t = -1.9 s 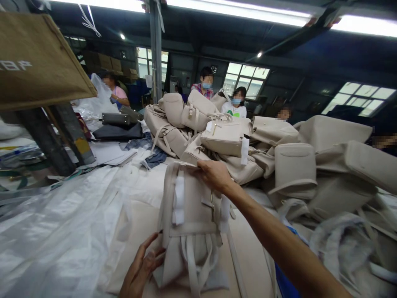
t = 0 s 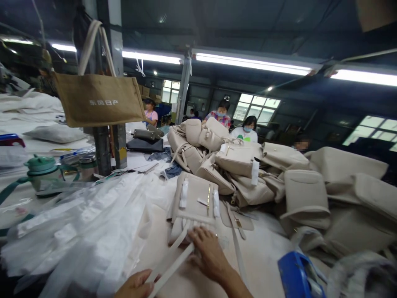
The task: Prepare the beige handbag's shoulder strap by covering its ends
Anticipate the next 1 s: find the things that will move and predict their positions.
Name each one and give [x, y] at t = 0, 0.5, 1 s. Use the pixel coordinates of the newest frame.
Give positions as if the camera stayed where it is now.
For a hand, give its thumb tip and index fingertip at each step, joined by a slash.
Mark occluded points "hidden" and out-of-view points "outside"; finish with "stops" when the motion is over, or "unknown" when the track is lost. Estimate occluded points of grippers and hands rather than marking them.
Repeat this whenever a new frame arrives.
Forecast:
beige handbag: [195, 207] [194, 199] [192, 202]
beige shoulder strap: [169, 263] [158, 262] [120, 284]
right hand: [194, 257]/[190, 231] [185, 216]/[182, 209] [186, 232]/[186, 218]

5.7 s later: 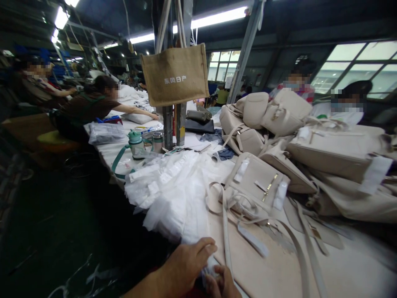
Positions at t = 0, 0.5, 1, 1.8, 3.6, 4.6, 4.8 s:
beige shoulder strap: [226, 232] [226, 232] [226, 232] [226, 232] [226, 232] [254, 229] [251, 227]
translucent plastic sleeve: [211, 267] [190, 280] [170, 293] [209, 272] [220, 255] [213, 250] [213, 248]
left hand: [203, 265]/[220, 250] [196, 287]/[204, 291] [167, 283]/[170, 290] [206, 269]/[213, 269] [215, 263]/[212, 262] [209, 248]/[205, 257] [208, 247]/[206, 256]

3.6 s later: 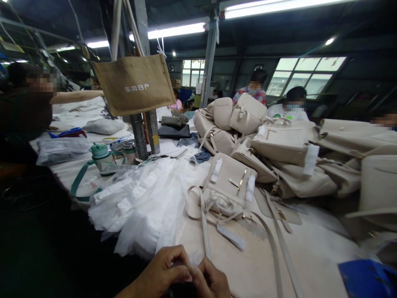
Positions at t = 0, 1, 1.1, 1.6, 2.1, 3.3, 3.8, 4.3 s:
beige shoulder strap: [204, 228] [224, 227] [222, 226] [223, 230] [216, 229] [217, 224] [226, 234] [220, 234]
translucent plastic sleeve: [195, 263] [187, 260] [188, 258] [192, 258] [195, 254] [188, 240] [190, 243] [194, 244]
left hand: [191, 273]/[188, 273] [182, 259]/[180, 270] [182, 258]/[181, 268] [188, 252]/[187, 249] [190, 249]/[190, 254] [186, 235]/[185, 241] [189, 234]/[187, 242] [191, 236]/[190, 245]

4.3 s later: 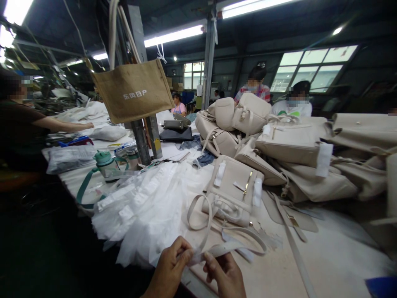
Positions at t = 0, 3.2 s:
beige shoulder strap: [223, 247] [200, 297]
translucent plastic sleeve: [195, 257] outside
left hand: [192, 248]/[191, 258] outside
right hand: [209, 252]/[209, 256] outside

